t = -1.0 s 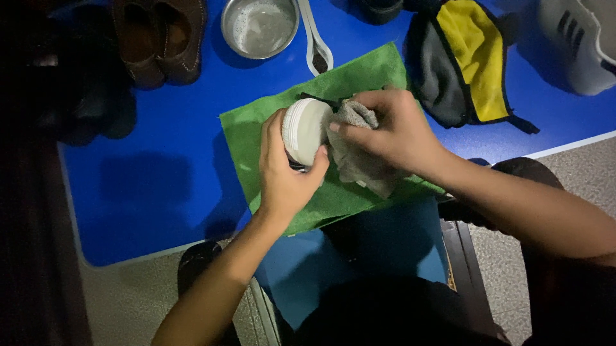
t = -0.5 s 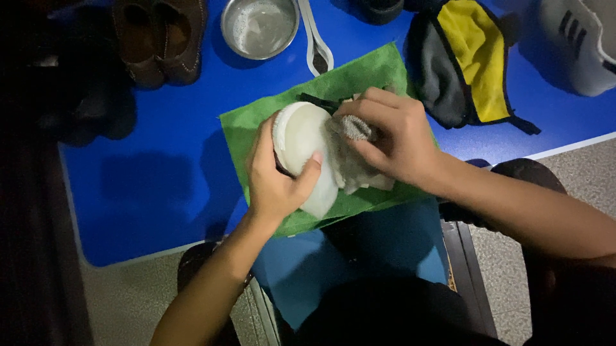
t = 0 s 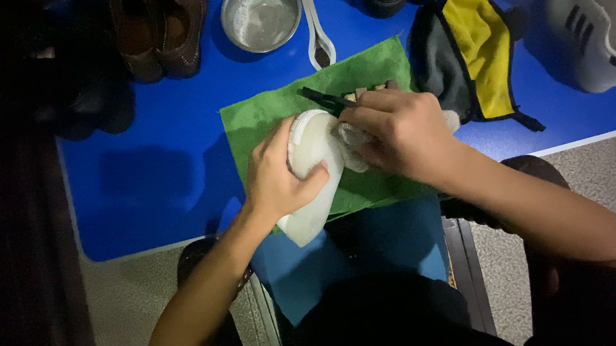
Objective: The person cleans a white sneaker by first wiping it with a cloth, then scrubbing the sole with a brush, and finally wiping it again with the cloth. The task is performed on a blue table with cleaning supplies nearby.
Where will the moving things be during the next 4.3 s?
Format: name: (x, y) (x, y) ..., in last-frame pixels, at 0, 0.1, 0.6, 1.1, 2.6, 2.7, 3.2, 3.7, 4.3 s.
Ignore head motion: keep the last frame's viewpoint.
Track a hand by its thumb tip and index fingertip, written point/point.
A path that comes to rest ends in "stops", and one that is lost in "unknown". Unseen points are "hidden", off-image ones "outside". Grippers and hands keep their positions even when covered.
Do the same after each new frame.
white sneaker with black stripes: (314, 173) (314, 176) (317, 190) (307, 180) (266, 119) (259, 115) (265, 108) (259, 110) (262, 118)
gray cleaning cloth: (358, 144) (358, 144) (365, 151) (369, 144) (358, 106) (343, 112) (355, 115) (358, 131) (361, 133)
left hand: (320, 164)/(306, 120) (323, 167)/(309, 124) (324, 171)/(318, 140) (307, 170)/(309, 126) (236, 109)/(203, 89) (213, 111)/(182, 93) (276, 134)/(217, 96) (298, 139)/(196, 97) (298, 151)/(202, 128)
right hand: (359, 139)/(349, 124) (358, 146)/(354, 128) (360, 150)/(374, 139) (358, 140)/(344, 129) (389, 66)/(380, 87) (363, 92)/(354, 100) (326, 164)/(341, 103) (361, 160)/(353, 134) (384, 153)/(366, 139)

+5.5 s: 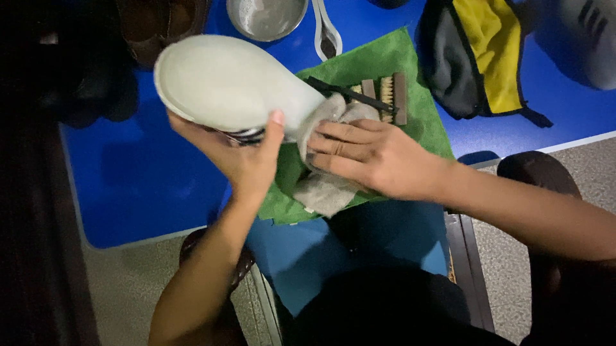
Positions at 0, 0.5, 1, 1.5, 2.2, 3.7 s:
white sneaker with black stripes: (248, 92) (226, 93) (212, 89) (219, 101) (236, 104) (303, 118)
gray cleaning cloth: (331, 159) (353, 147) (350, 177) (376, 130) (354, 168) (359, 177)
left hand: (273, 112)/(182, 97) (245, 114)/(158, 108) (228, 109)/(149, 117) (228, 122)/(171, 102) (243, 119)/(179, 95) (311, 114)/(273, 80)
right hand: (336, 174)/(316, 160) (388, 72)/(379, 85) (363, 130)/(354, 134) (440, 57)/(425, 71) (342, 160)/(340, 136) (327, 171)/(339, 90)

